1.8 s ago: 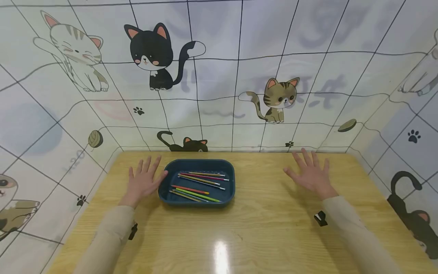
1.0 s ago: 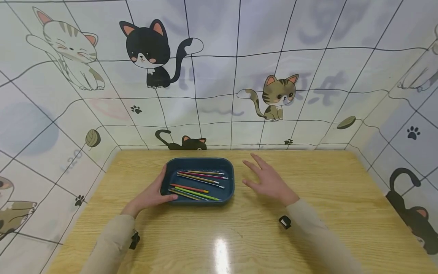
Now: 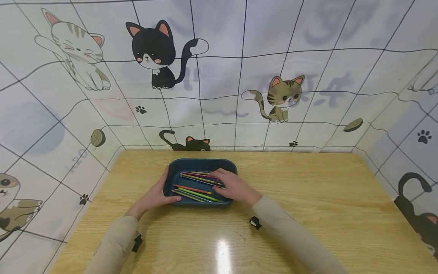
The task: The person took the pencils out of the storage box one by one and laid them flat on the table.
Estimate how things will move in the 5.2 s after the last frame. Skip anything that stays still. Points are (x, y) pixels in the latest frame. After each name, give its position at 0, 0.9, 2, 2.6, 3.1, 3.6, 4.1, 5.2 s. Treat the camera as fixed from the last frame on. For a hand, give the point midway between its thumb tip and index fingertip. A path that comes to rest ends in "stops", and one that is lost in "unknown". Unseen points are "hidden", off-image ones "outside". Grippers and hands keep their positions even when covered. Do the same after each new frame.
dark blue striped pencil: (203, 181) (202, 181) (201, 179) (219, 169) (240, 168) (256, 166) (263, 166) (269, 168)
right hand: (213, 182) (206, 186) (205, 181) (229, 174) (250, 174) (264, 170) (271, 168) (278, 168)

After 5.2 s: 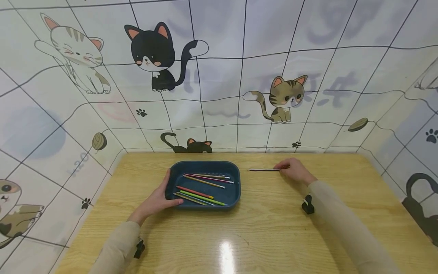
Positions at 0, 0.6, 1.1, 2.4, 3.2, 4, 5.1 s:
right hand: (281, 170) (280, 169) (274, 164) (220, 183) (206, 189) (203, 196) (203, 194)

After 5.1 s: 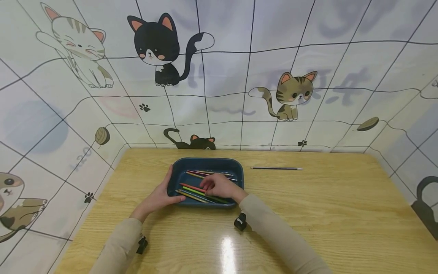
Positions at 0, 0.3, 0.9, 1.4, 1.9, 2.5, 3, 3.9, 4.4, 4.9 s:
orange pencil: (198, 189) (196, 186) (199, 180) (212, 174) (229, 172) (249, 174) (260, 175) (274, 174) stops
right hand: (206, 191) (204, 189) (211, 184) (226, 179) (242, 177) (262, 178) (272, 178) (286, 177) stops

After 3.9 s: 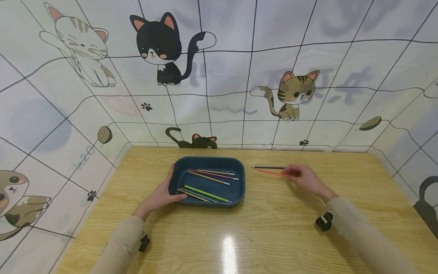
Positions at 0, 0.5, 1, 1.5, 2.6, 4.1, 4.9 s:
right hand: (287, 176) (289, 175) (288, 174) (288, 173) (287, 170) (238, 177) (212, 187)

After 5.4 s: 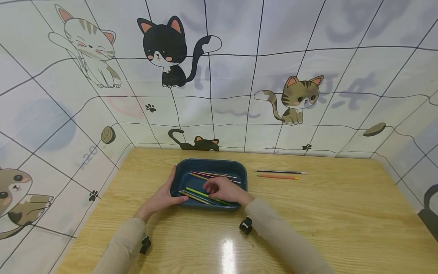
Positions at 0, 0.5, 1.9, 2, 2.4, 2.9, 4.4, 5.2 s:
lime green pencil: (208, 196) (208, 197) (209, 179) (211, 178) (225, 179) (246, 186) (282, 182) (282, 182)
right hand: (209, 194) (210, 196) (214, 181) (216, 180) (230, 182) (252, 188) (285, 183) (285, 182)

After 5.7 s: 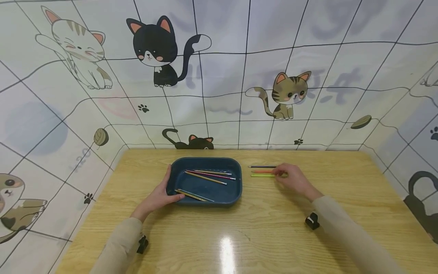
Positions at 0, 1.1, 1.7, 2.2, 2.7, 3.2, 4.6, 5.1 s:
right hand: (276, 177) (247, 178) (233, 179) (220, 183) (209, 191) (204, 196) (201, 196) (204, 192)

